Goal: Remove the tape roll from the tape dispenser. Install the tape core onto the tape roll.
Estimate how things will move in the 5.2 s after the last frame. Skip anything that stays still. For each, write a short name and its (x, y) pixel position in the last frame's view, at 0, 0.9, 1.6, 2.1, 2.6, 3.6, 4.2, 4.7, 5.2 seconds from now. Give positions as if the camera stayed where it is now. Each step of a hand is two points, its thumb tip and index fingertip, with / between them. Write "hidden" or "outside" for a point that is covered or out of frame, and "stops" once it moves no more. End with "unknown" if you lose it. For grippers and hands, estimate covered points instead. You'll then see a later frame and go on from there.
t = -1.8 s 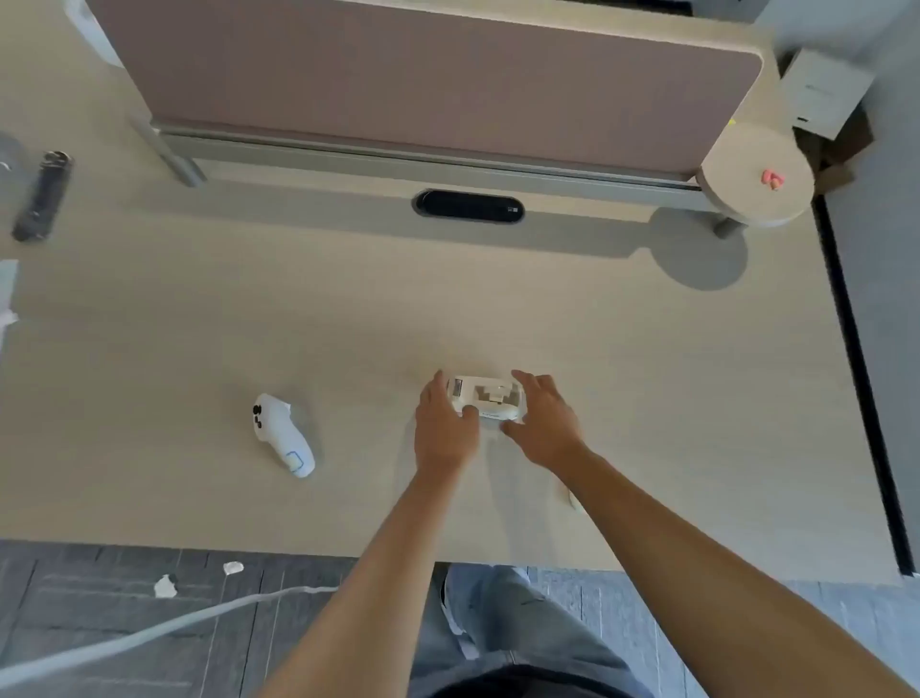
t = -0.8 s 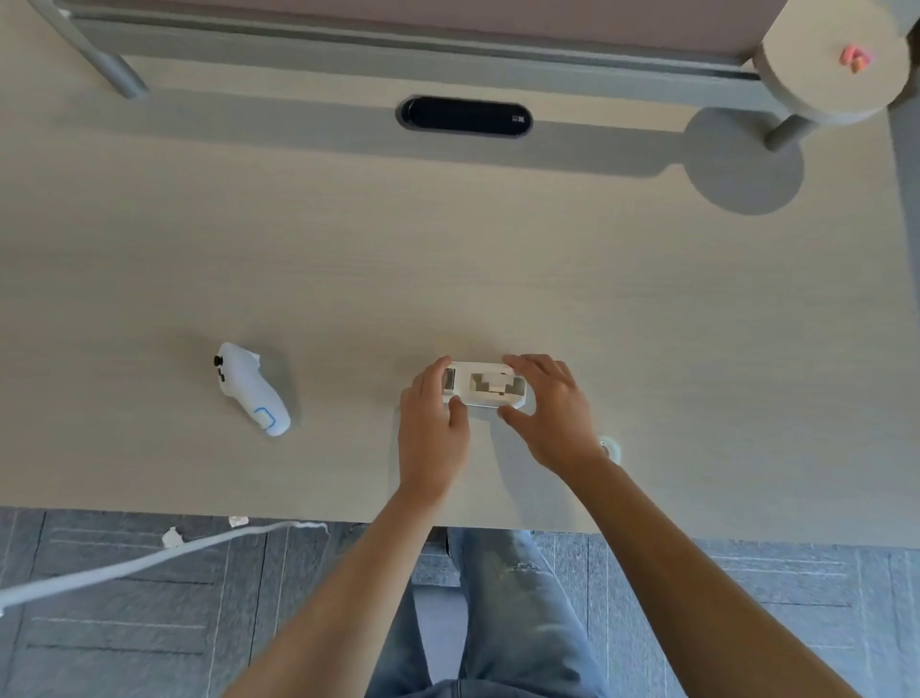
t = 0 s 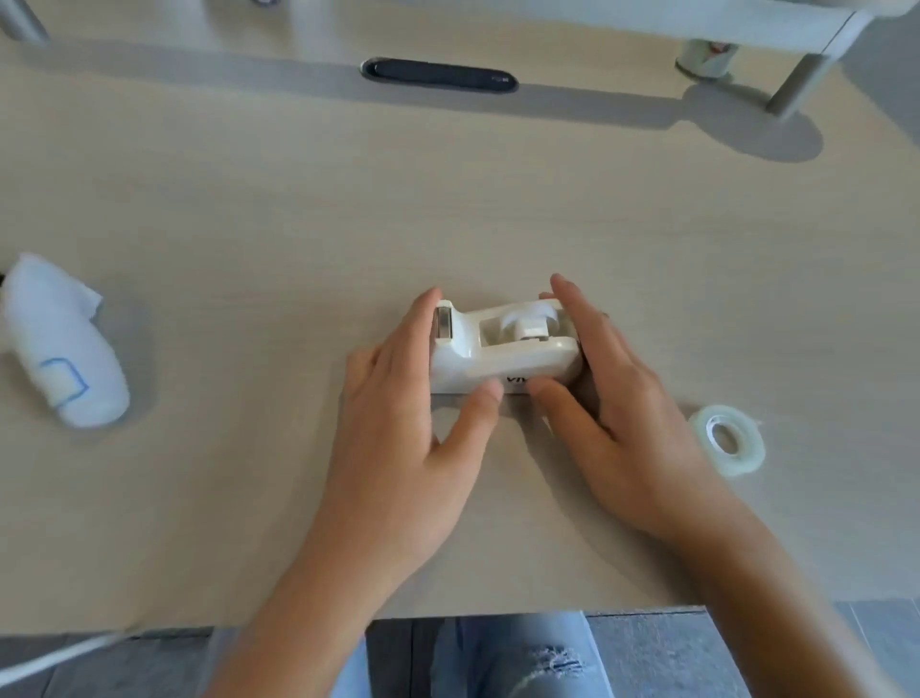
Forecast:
thin, nearly empty white tape roll: (529, 315) (558, 375) (612, 370) (792, 538) (819, 569) (793, 599) (870, 635) outside outside
white plastic tape core: (530, 328) (557, 380) (613, 355) (739, 471) (749, 486) (737, 473) outside outside outside
left hand: (488, 376)/(439, 287) (500, 438)/(492, 345) (486, 441)/(449, 373) (748, 503)/(746, 457) (753, 513)/(776, 500) (727, 512)/(735, 508) (774, 537)/(781, 521) (876, 488)/(870, 461) (785, 534)/(737, 445)
right hand: (542, 383)/(559, 285) (568, 371)/(561, 370) (654, 347)/(627, 352) (821, 509)/(777, 472) (813, 521)/(794, 479) (754, 518)/(775, 463) outside outside outside

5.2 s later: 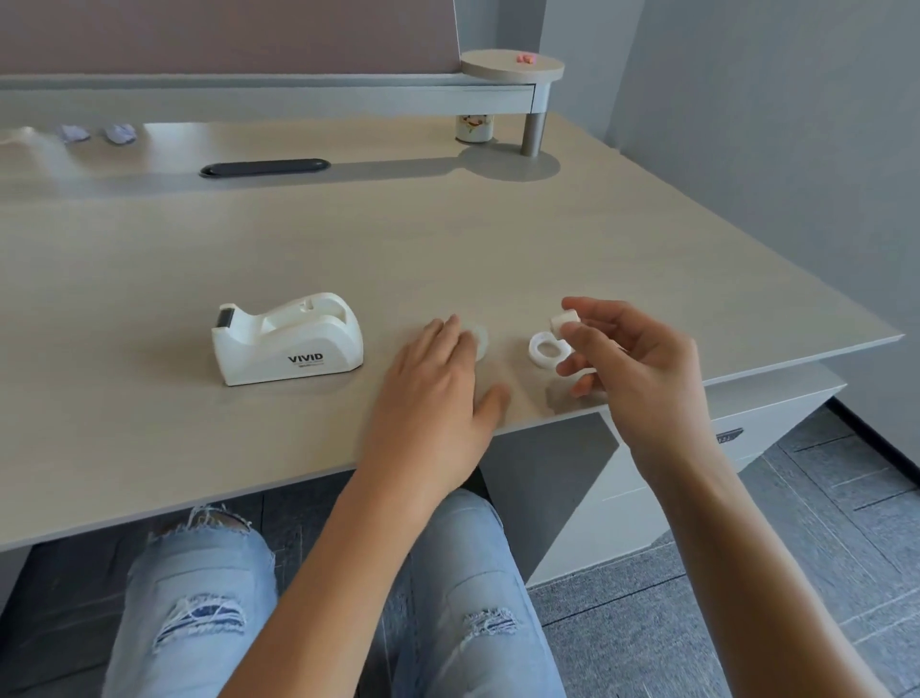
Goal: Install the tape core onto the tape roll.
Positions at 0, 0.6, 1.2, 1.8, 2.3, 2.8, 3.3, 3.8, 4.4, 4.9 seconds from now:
white plastic tape core: (565, 324) (507, 339) (352, 337) (359, 349) (363, 329) (359, 335) (332, 336) (352, 340) stops
full clear tape roll: (471, 341) (395, 384) (328, 339) (328, 341) (336, 334) (338, 332) (315, 331) (341, 336) stops
left hand: (500, 385)/(469, 340) (382, 383)/(398, 369) (327, 354)/(354, 333) (321, 352)/(345, 324) (333, 335)/(356, 323) (323, 351)/(344, 327) (328, 345)/(338, 333) (334, 356)/(344, 336) (343, 362)/(342, 335) (356, 362)/(352, 336)
right hand: (573, 326)/(566, 307) (510, 350)/(516, 332) (379, 349)/(361, 319) (388, 356)/(361, 328) (372, 348)/(370, 324) (381, 351)/(373, 316) (389, 349)/(387, 283) (373, 356)/(368, 325) (371, 359)/(388, 326) (385, 346)/(369, 333)

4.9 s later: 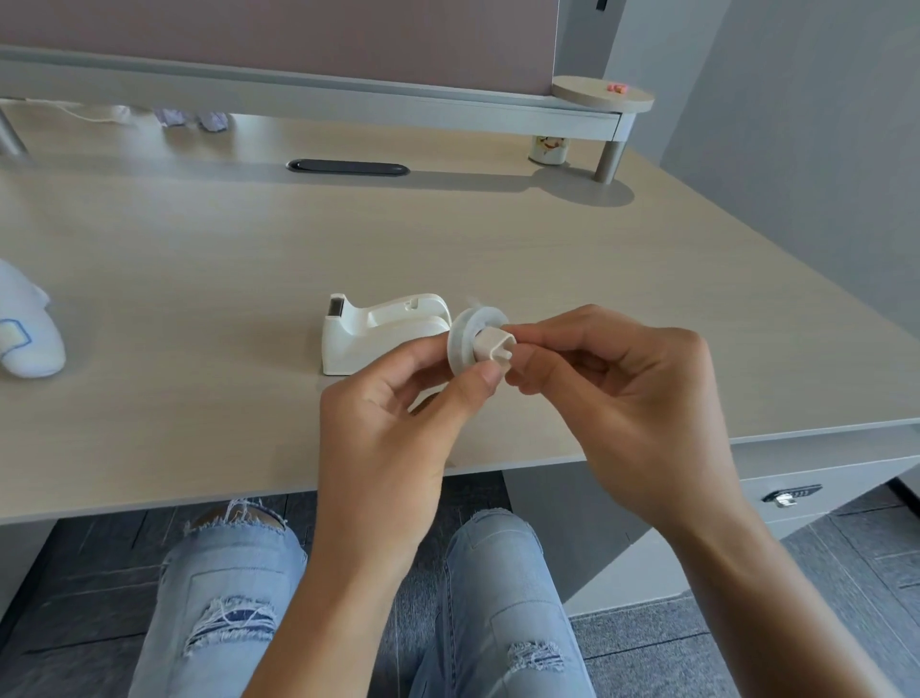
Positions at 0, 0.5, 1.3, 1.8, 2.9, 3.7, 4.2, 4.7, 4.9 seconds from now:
white plastic tape core: (494, 347) (499, 353) (506, 353) (496, 331) (506, 349) (497, 330) (499, 327) (493, 359) (483, 360)
full clear tape roll: (479, 343) (485, 350) (489, 347) (483, 327) (490, 347) (483, 330) (485, 325) (485, 346) (479, 357)
left hand: (493, 368)/(494, 340) (506, 370)/(512, 352) (479, 358)/(498, 348) (499, 343)/(500, 323) (469, 348)/(509, 347) (457, 333)/(495, 337) (459, 340)/(490, 334) (478, 347)/(484, 334) (465, 364)/(468, 346)
right hand: (521, 355)/(510, 340) (532, 351)/(512, 340) (536, 347)/(521, 339) (527, 333)/(515, 325) (515, 361)/(520, 330) (507, 338)/(508, 311) (502, 342)/(511, 303) (516, 356)/(499, 353) (493, 376)/(488, 358)

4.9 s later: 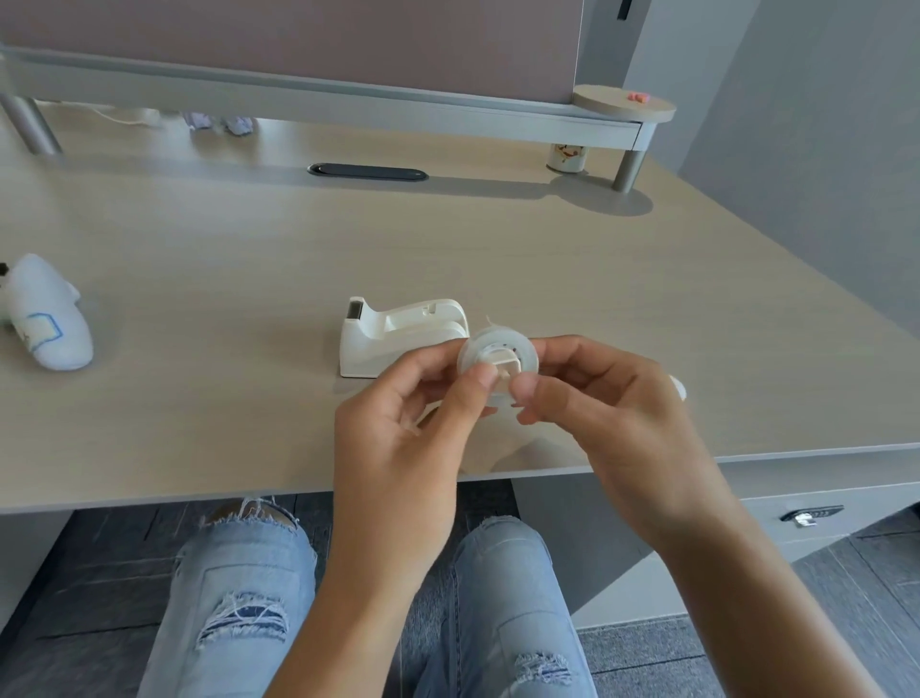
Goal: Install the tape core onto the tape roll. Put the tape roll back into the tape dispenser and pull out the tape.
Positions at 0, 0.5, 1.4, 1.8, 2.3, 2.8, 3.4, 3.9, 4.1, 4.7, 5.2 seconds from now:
white plastic tape core: (502, 367) (474, 367) (433, 318) (440, 330) (439, 316) (440, 292) (433, 314) (429, 313) stops
full clear tape roll: (497, 364) (471, 366) (431, 317) (440, 329) (439, 312) (441, 286) (432, 305) (428, 304) stops
left hand: (484, 370)/(486, 352) (456, 365)/(465, 350) (415, 320)/(425, 309) (422, 340)/(442, 328) (426, 312)/(428, 292) (401, 339)/(359, 295) (401, 342)/(361, 299) (399, 336)/(360, 293) (395, 329)/(361, 291) (395, 348)/(359, 292) (390, 348)/(360, 289)
right hand: (512, 383)/(506, 365) (493, 377)/(485, 364) (440, 320)/(435, 318) (466, 334)/(455, 337) (452, 325)/(449, 314) (447, 300)/(442, 282) (443, 317)/(440, 298) (439, 314)/(438, 296) (437, 313)/(434, 298) (438, 305)/(433, 297) (445, 301)/(442, 296)

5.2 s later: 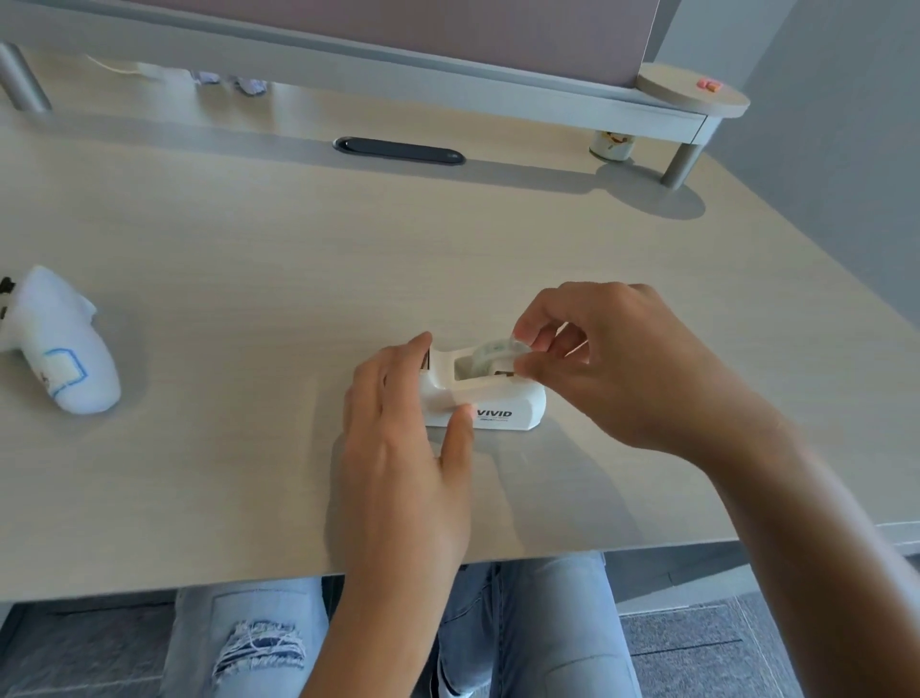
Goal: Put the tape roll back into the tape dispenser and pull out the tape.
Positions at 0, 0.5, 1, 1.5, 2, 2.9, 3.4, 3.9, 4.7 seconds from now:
full clear tape roll: (499, 357) (496, 357) (497, 356) (500, 357) (499, 356) (508, 350) (517, 348) (509, 355) (495, 358)
left hand: (464, 405)/(431, 335) (461, 404)/(431, 336) (461, 408)/(429, 339) (464, 404)/(431, 335) (464, 405)/(428, 333) (505, 333)/(484, 328) (496, 329)/(505, 335) (471, 321)/(478, 329) (391, 312)/(384, 339)
right hand: (525, 352)/(520, 343) (522, 350)/(511, 346) (522, 356)/(522, 349) (513, 358)/(515, 352) (512, 360)/(510, 348) (499, 357)/(511, 348) (502, 359)/(519, 342) (512, 364)/(518, 351) (488, 354)/(493, 349)

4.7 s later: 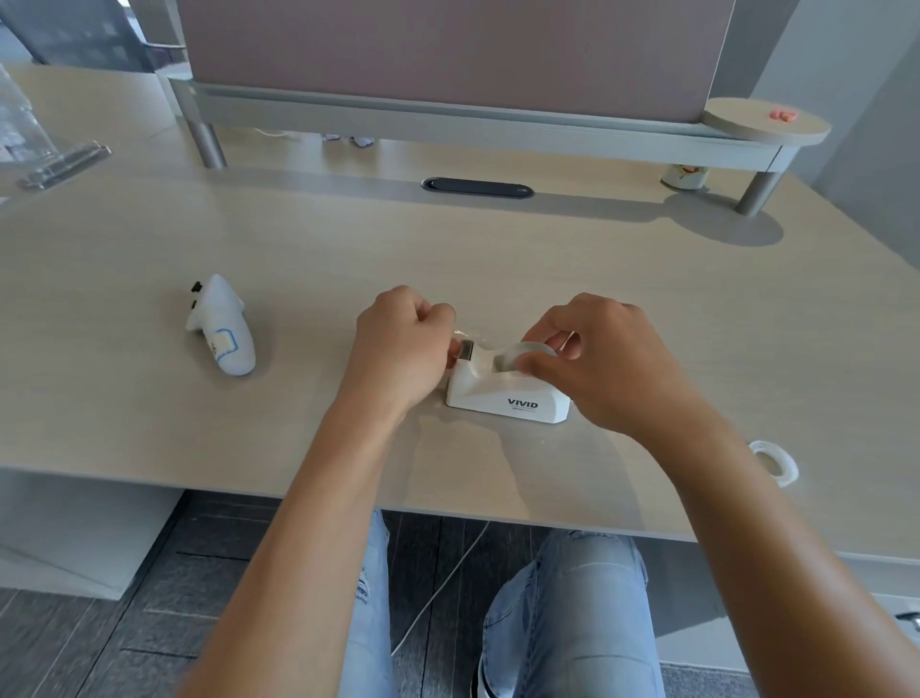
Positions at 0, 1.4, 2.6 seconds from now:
left hand: (441, 314)/(437, 336) (430, 361)/(420, 382) (398, 358)/(409, 345)

